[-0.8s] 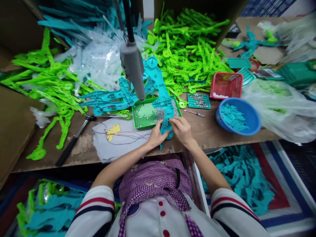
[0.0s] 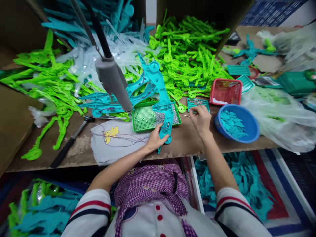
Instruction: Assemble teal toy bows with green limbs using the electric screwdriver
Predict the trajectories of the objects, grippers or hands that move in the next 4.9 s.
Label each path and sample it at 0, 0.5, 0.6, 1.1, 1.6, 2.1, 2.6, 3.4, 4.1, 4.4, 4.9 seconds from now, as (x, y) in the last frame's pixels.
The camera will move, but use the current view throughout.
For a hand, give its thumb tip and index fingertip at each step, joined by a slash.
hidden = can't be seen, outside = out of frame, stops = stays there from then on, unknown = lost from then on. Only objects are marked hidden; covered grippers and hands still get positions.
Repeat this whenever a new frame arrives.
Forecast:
teal toy bow body: (163, 104) (164, 104) (163, 104) (164, 105) (186, 114) (165, 145) (151, 142) (146, 151) (148, 146) (148, 144) (154, 144)
thin red LED wire: (124, 139) (124, 139) (124, 139) (124, 139) (124, 139) (124, 139) (122, 144) (133, 162) (154, 144) (158, 134) (160, 132)
left hand: (168, 135)/(164, 123) (168, 135)/(165, 124) (168, 135)/(164, 124) (166, 135)/(164, 124) (168, 156)/(169, 136) (141, 167)/(140, 157) (141, 163)/(140, 153) (134, 181)/(136, 180) (155, 152)/(155, 151) (160, 143)/(161, 140) (164, 144)/(164, 143)
right hand: (187, 112)/(185, 112) (170, 127)/(168, 125) (170, 127)/(168, 126) (171, 132)/(165, 125) (181, 133)/(178, 130) (180, 171)/(177, 163) (171, 153)/(168, 140) (155, 165)/(150, 149) (157, 154)/(160, 155) (160, 145)/(163, 147) (165, 148)/(166, 149)

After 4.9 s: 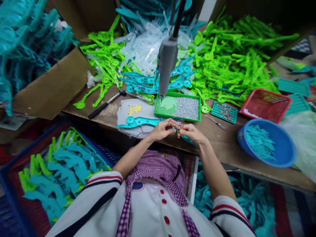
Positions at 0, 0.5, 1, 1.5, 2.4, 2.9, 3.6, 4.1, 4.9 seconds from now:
teal toy bow body: (170, 126) (171, 124) (169, 123) (167, 123) (161, 124) stops
thin red LED wire: (175, 124) (176, 124) (176, 123) (176, 124) (165, 130) (160, 131) (152, 132) (183, 125) (155, 133)
left hand: (178, 130)/(178, 130) (179, 129)/(180, 127) (178, 123)/(178, 122) (175, 122)/(175, 123) (147, 144)/(148, 144) (158, 135)/(157, 135) (151, 136)/(148, 140) (140, 103)/(138, 106) (158, 130)/(157, 132)
right hand: (179, 132)/(178, 136) (180, 127)/(179, 133) (180, 122)/(178, 127) (177, 123)/(179, 122) (188, 113)/(189, 112) (152, 144)/(154, 147) (154, 137)/(154, 141) (235, 134)/(233, 141) (151, 141)/(145, 135)

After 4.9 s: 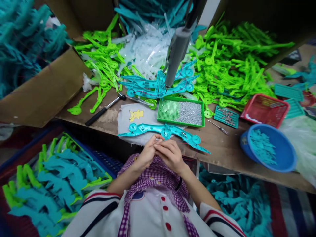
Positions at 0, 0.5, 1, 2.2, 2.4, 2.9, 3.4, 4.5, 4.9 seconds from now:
thin red LED wire: (158, 138) (149, 124) (163, 147) (169, 133) (169, 132) stops
left hand: (165, 138)/(162, 139) (147, 133)/(144, 124) (161, 145)/(161, 146) (159, 128)/(156, 130) (159, 126)/(153, 130) (160, 126)/(154, 128) (159, 126)/(154, 128) (165, 135)/(162, 129) (165, 135)/(159, 128)
right hand: (157, 151)/(151, 145) (152, 121)/(159, 116) (163, 149)/(166, 147) (179, 135)/(178, 136) (181, 134)/(180, 135) (176, 135)/(177, 138) (176, 135)/(177, 137) (174, 137)/(175, 139) (172, 135)/(172, 137)

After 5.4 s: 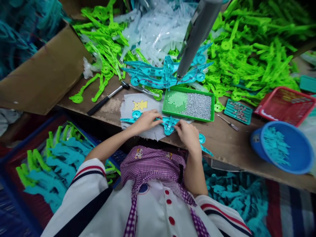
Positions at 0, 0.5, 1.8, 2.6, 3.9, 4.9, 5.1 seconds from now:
teal toy bow body: (169, 124) (169, 124) (169, 125) (171, 125) (171, 128) (176, 127) (174, 127)
thin red LED wire: (168, 122) (168, 117) (165, 122) (145, 107) (154, 117) stops
left hand: (162, 123)/(162, 122) (160, 122)/(160, 123) (161, 122)/(160, 123) (113, 90)/(120, 91) (125, 104)/(124, 107) (106, 99)/(103, 100) (105, 100)/(104, 99)
right hand: (175, 126)/(176, 128) (173, 115)/(176, 117) (175, 131)/(170, 128) (175, 142)/(178, 127) (187, 127)/(187, 127) (184, 131)/(185, 126) (179, 130)/(179, 126)

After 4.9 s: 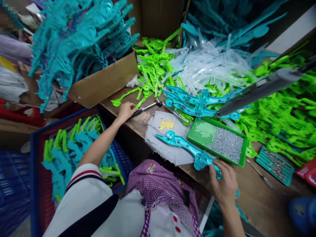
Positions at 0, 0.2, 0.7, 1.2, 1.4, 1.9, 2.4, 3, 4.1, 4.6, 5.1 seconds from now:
thin red LED wire: (180, 142) (180, 142) (159, 132) (159, 132) (159, 132) (163, 136) (167, 139) (163, 137) (164, 132) (178, 136) (173, 134)
green bow limb with round end: (145, 97) (145, 96) (145, 96) (142, 147) (156, 140) (170, 135) (146, 139) (140, 137) (152, 132) (166, 120) (165, 120)
left hand: (139, 109)/(136, 108) (138, 109)/(137, 108) (140, 110)/(138, 108) (134, 153)/(134, 150) (146, 144)/(146, 137) (174, 142)/(176, 135) (146, 140)/(148, 135) (144, 140)/(144, 134) (155, 136)/(153, 130) (172, 124)/(164, 120) (170, 125)/(164, 120)
right hand: (209, 166)/(211, 161) (204, 163)/(205, 159) (181, 125)/(177, 123) (154, 148)/(160, 130) (174, 142)/(186, 125) (173, 148)/(182, 143) (167, 138)/(168, 137) (162, 138)/(164, 140) (170, 130)/(170, 131) (180, 138)/(178, 136) (173, 135)/(174, 132)

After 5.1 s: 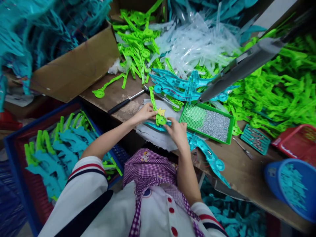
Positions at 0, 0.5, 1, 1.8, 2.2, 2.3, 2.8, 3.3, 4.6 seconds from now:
green bow limb with round end: hidden hidden hidden hidden hidden hidden hidden (250, 99) (236, 149)
green tray of screws: (207, 122) (207, 122) (207, 122) (207, 122) (207, 122) (207, 122) (211, 120) (214, 120) (214, 120)
left hand: (161, 112)/(154, 108) (157, 117)/(151, 110) (154, 117)/(156, 115) (160, 121)/(161, 121) (129, 125)/(128, 121) (136, 130)/(134, 127) (191, 118)/(192, 116) (185, 130)/(189, 129) (208, 162)/(209, 158)
right hand: (165, 122)/(165, 120) (172, 116)/(172, 119) (187, 119)/(184, 119) (178, 121)/(173, 114) (188, 147)/(197, 136) (187, 146)/(195, 137) (226, 135)/(223, 130) (251, 98)/(245, 102) (231, 163)/(222, 162)

